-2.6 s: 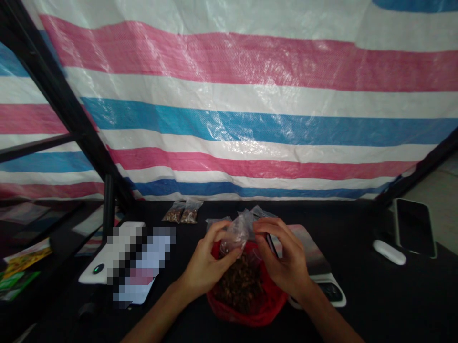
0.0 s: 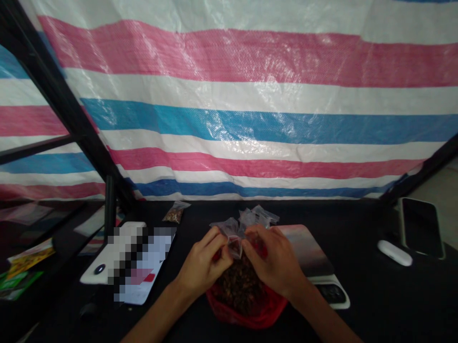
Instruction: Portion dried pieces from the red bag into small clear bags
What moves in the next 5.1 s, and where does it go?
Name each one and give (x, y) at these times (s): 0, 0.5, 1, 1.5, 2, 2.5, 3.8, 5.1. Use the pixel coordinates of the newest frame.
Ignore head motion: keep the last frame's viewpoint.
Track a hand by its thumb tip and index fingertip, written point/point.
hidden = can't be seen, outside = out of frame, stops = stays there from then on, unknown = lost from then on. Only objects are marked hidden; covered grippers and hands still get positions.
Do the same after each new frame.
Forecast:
red plastic bag of dried pieces: (245, 291) (245, 291) (245, 291) (245, 291) (245, 291) (245, 291) (242, 297) (244, 271)
small clear zip bag: (235, 248) (246, 247) (241, 245) (242, 245) (210, 213) (218, 219) (204, 223) (204, 223)
small clear zip bag: (175, 212) (175, 212) (175, 212) (175, 212) (175, 212) (175, 212) (175, 212) (180, 200)
left hand: (225, 246)/(229, 257) (235, 265)/(237, 259) (246, 267)/(237, 241) (249, 266)/(240, 237) (216, 223)/(209, 208) (211, 223)/(211, 212) (205, 264)/(206, 271) (190, 209)/(179, 199)
right hand: (245, 239)/(244, 238) (250, 234)/(249, 215) (250, 245)/(246, 221) (252, 245)/(247, 228) (261, 224)/(257, 225) (255, 228)/(252, 236) (274, 278)/(261, 269) (268, 258)/(253, 256)

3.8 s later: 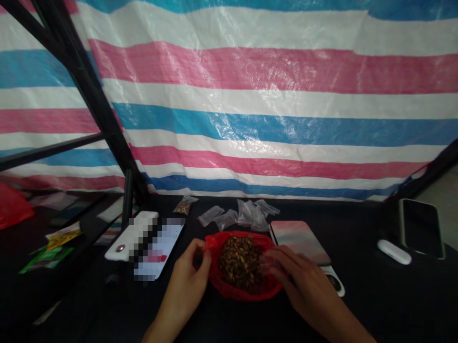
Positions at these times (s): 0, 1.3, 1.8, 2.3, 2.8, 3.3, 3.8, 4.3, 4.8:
red plastic bag of dried pieces: (243, 266) (249, 248) (244, 246) (246, 250) stops
small clear zip bag: (185, 205) (190, 194) (220, 198) (242, 234) (242, 229) (242, 230) stops
left hand: (211, 247)/(212, 254) (198, 203)/(189, 194) (221, 202)/(221, 184) (239, 238)/(248, 223) (242, 235)/(238, 244) (242, 237)/(239, 242) (240, 238)/(241, 243) (246, 239)/(243, 245) (244, 235)/(245, 243)
right hand: (273, 263)/(261, 255) (268, 246)/(254, 244) (264, 252)/(253, 250) (249, 235)/(246, 238) (242, 242)/(246, 247) (245, 245)/(242, 248) (245, 244)/(241, 248) (244, 245)/(246, 252) (244, 245)/(244, 248)

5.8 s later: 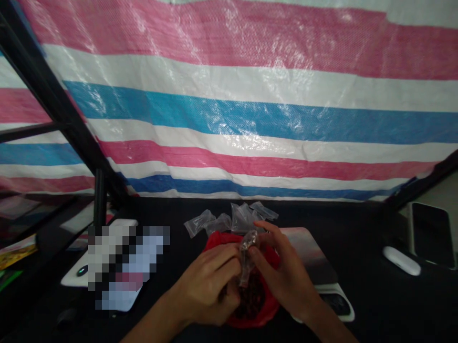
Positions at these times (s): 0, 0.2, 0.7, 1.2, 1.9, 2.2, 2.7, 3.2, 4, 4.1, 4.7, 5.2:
red plastic bag of dried pieces: (247, 293) (247, 293) (247, 293) (247, 293) (247, 293) (247, 293) (239, 286) (244, 294) (244, 301) (236, 301) (238, 298) (231, 282)
small clear zip bag: (248, 252) (246, 252) (248, 267) (246, 266) (202, 213) (194, 213) (190, 224) stops
left hand: (234, 275)/(240, 284) (243, 277)/(241, 253) (248, 288)/(253, 256) (252, 282)/(255, 262) (199, 212)/(195, 204) (194, 216)/(188, 209) (204, 222)/(196, 213) (227, 265)/(235, 262) (199, 267)/(209, 253) (191, 263)/(200, 248) (216, 287)/(238, 259) (224, 223)/(224, 222)
right hand: (254, 248)/(255, 224) (251, 258)/(250, 229) (257, 259)/(254, 237) (263, 257)/(261, 250) (260, 249)/(252, 246) (254, 262)/(247, 256) (278, 268)/(245, 253) (281, 237)/(269, 227) (276, 240)/(261, 238) (279, 236)/(265, 235) (261, 263)/(236, 257) (257, 259)/(231, 243)

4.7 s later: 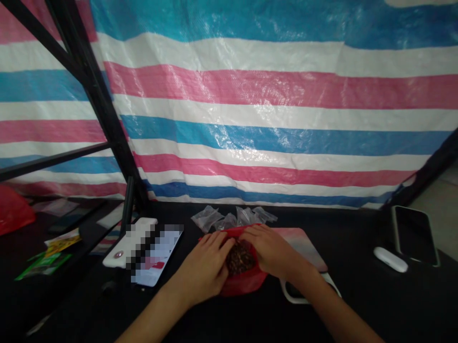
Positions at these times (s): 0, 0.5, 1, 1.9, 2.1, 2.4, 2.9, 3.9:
small clear zip bag: (227, 222) (227, 222) (234, 214) (212, 213) (214, 214) (213, 213) (203, 206) (212, 208)
digital kitchen scale: (303, 259) (303, 259) (303, 259) (300, 262) (301, 265) (299, 262) (292, 259) (291, 258)
left hand: (223, 267)/(241, 246) (229, 221)/(230, 220) (231, 220)/(229, 214) (212, 214)/(214, 214) (211, 215)/(213, 219) (211, 211)/(215, 215) (202, 207)/(201, 201) (209, 215)/(209, 200)
right hand: (260, 252)/(239, 247) (257, 250)/(235, 237) (256, 249)/(240, 240) (319, 284)/(314, 258) (318, 279)/(319, 249) (317, 278)/(316, 243) (307, 273)/(309, 244) (319, 275)/(319, 251)

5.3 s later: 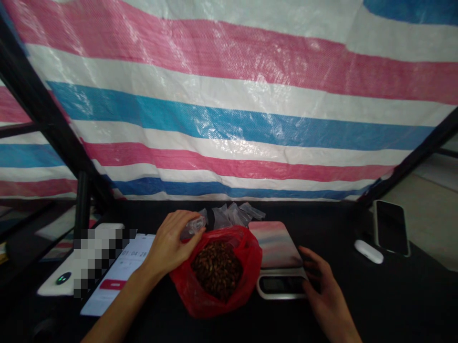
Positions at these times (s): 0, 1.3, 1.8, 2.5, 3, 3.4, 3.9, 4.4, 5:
red plastic bag of dried pieces: (217, 270) (217, 270) (217, 270) (217, 270) (217, 270) (217, 270) (215, 279) (215, 288) (215, 288)
small clear zip bag: (194, 226) (182, 223) (184, 221) (186, 219) (194, 221) (191, 222) (208, 236) (196, 230) (189, 227)
left hand: (202, 227)/(202, 218) (190, 220)/(188, 210) (190, 219)/(189, 209) (192, 220)/(191, 211) (199, 223)/(200, 211) (199, 223)/(199, 212) (212, 240)/(214, 232) (205, 226)/(205, 226) (199, 224)/(195, 215)
right hand: (300, 276)/(300, 250) (303, 277)/(300, 247) (302, 272)/(303, 246) (305, 274)/(305, 247) (251, 207)/(249, 204) (231, 252)/(221, 251) (243, 258)/(221, 255) (221, 264)/(214, 256) (213, 266)/(204, 257)

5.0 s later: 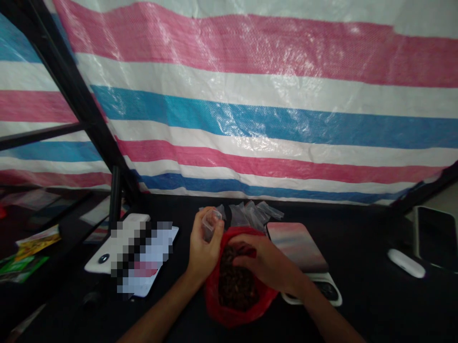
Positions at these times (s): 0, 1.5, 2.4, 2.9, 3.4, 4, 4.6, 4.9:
small clear zip bag: (210, 222) (225, 236) (224, 234) (199, 304) (195, 305) (190, 306) (214, 264) (223, 253)
small clear scoop cup: hidden (236, 231) (242, 238) (241, 259) (244, 263) (230, 266) (237, 249) (236, 242)
left hand: (220, 219)/(215, 211) (235, 238)/(237, 220) (230, 234)/(230, 226) (221, 286)/(214, 291) unknown
right hand: (234, 260)/(225, 251) (243, 237)/(235, 228) (247, 238)/(238, 235) (256, 267)/(233, 258) (253, 265)/(236, 261) (239, 269)/(223, 260) (247, 253)/(233, 241) (245, 246)/(234, 234)

